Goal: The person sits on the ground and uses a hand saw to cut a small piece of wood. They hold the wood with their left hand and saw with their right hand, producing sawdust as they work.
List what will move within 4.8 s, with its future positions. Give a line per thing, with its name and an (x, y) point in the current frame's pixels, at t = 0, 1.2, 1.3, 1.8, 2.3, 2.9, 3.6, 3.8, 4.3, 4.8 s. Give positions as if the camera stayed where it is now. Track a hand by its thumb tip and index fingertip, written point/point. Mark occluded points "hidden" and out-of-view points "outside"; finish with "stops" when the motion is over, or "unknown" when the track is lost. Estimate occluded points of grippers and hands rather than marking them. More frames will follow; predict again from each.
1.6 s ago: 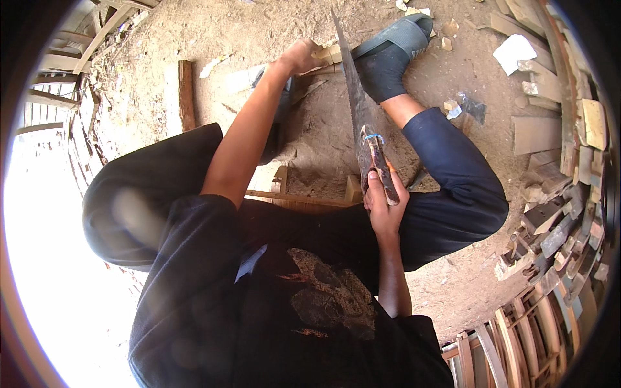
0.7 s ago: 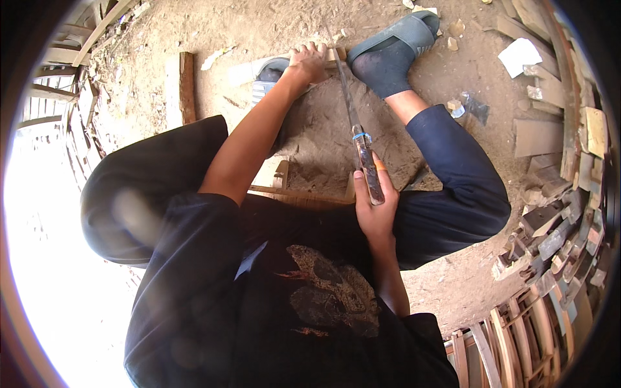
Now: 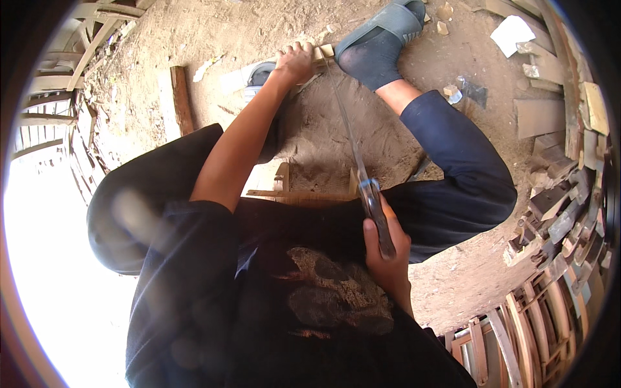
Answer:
left hand: (312, 63)/(305, 46) (324, 65)/(304, 46) (324, 66)/(304, 45) (316, 65)/(307, 45) (310, 62)/(302, 47) (306, 59)/(303, 46) (318, 69)/(305, 44) stops
right hand: (368, 221)/(381, 192) (361, 222)/(375, 194) (365, 221)/(377, 192) (375, 237)/(388, 208) (361, 225)/(374, 196) (372, 231)/(387, 201) (398, 261)/(411, 233) (391, 242)/(405, 212) (382, 231)/(395, 205) (374, 228)/(388, 201)

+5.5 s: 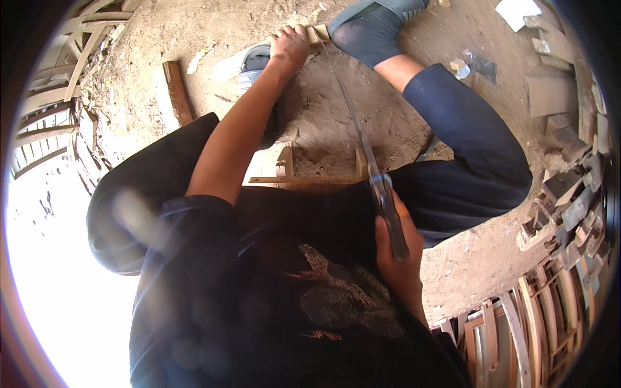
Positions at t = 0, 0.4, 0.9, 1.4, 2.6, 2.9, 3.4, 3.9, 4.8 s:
left hand: (302, 43)/(294, 33) (301, 54)/(293, 31) (314, 46)/(291, 31) (314, 45)/(291, 25) (303, 51)/(294, 25) (320, 48)/(292, 28) (322, 47)/(293, 26) (315, 46)/(296, 26) (307, 47)/(297, 24)
right hand: (374, 217)/(384, 188) (369, 198)/(378, 169) (373, 203)/(385, 172) (375, 195)/(385, 164) (372, 189)/(381, 160) (368, 176)/(377, 148) (378, 191)/(386, 161) (376, 187)/(384, 158) (377, 192)/(386, 164)

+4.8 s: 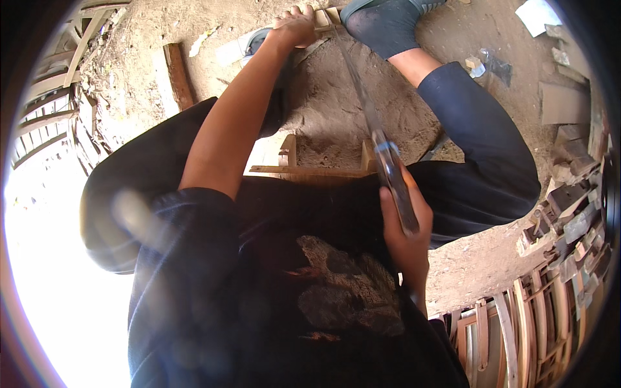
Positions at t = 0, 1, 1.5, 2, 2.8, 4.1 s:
right hand: (384, 192)/(396, 162) (390, 204)/(406, 174) (388, 190)/(404, 162) (385, 178)/(397, 148) (376, 196)/(392, 161) (376, 205)/(389, 169)

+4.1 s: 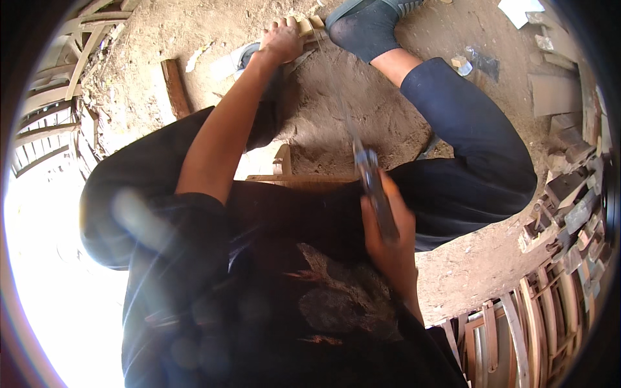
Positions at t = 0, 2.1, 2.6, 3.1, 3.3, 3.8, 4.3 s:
left hand: (311, 37)/(289, 23) (302, 39)/(301, 31) (302, 37)/(298, 24) (305, 37)/(301, 23) (306, 36)/(300, 23) stops
right hand: (366, 206)/(377, 170) (373, 199)/(381, 169) (379, 218)/(392, 184) (361, 181)/(369, 148) (365, 203)/(377, 168) (366, 185)/(373, 155) (364, 198)/(374, 165)

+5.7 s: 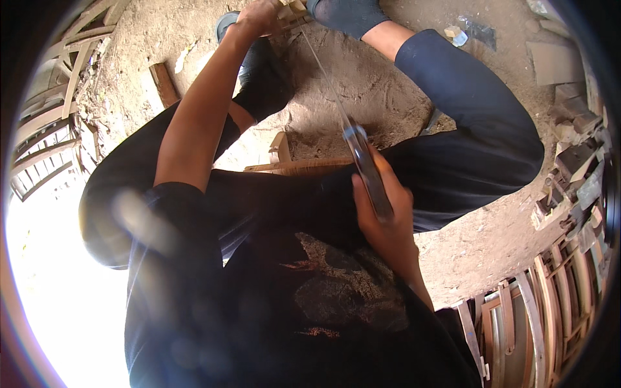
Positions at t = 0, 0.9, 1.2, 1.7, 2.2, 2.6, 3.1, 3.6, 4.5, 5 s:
pale wooden strip: (248, 31) (257, 32) (261, 35) (262, 35) (262, 34) (254, 31) (260, 28) (265, 29) (256, 31) (265, 29)
left hand: (282, 26)/(271, 17) (295, 23)/(288, 17) (295, 29)/(290, 10) (295, 28)/(286, 10) (291, 33)/(287, 11) (289, 25)/(283, 18) (290, 17)/(286, 10) (299, 27)/(294, 13) (279, 32)/(278, 17) (288, 33)/(289, 13)
right hand: (359, 181)/(366, 149) (362, 152)/(371, 121) (358, 156)/(370, 121) (365, 193)/(374, 162) (350, 156)/(358, 130) (350, 153)/(360, 123) (348, 155)/(358, 128) (353, 169)/(364, 141) (350, 177)/(358, 150) (349, 162)/(357, 131)

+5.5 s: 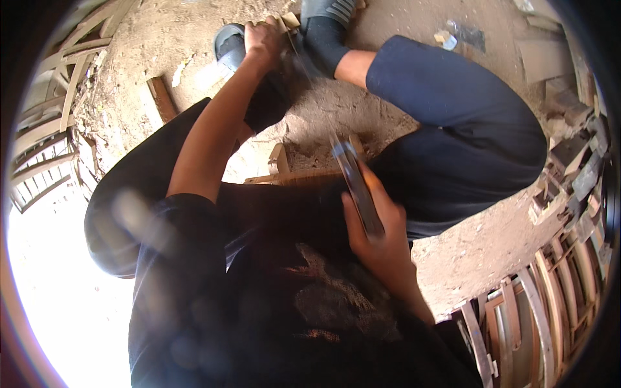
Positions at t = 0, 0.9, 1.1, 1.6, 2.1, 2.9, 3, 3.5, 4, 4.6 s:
pale wooden strip: (250, 47) (246, 44) (245, 44) (254, 42) (246, 42) (252, 38) (254, 40) (249, 45) (250, 37) (242, 35)
left hand: (273, 48)/(270, 29) (282, 29)/(271, 24) (277, 30)/(270, 30) (284, 28)/(279, 27) (290, 33)/(272, 31) (279, 31)/(270, 24) (280, 33)/(271, 26) (275, 32)/(269, 27) (284, 33)/(276, 19) (274, 30)/(267, 17)
right hand: (346, 194)/(355, 162) (336, 191)/(347, 160) (343, 180)/(353, 158) (344, 179)/(351, 149) (356, 191)/(365, 159) (350, 176)/(355, 148) (351, 175)/(357, 146) (354, 195)/(363, 158) (338, 176)/(349, 140) (330, 157)/(338, 124)

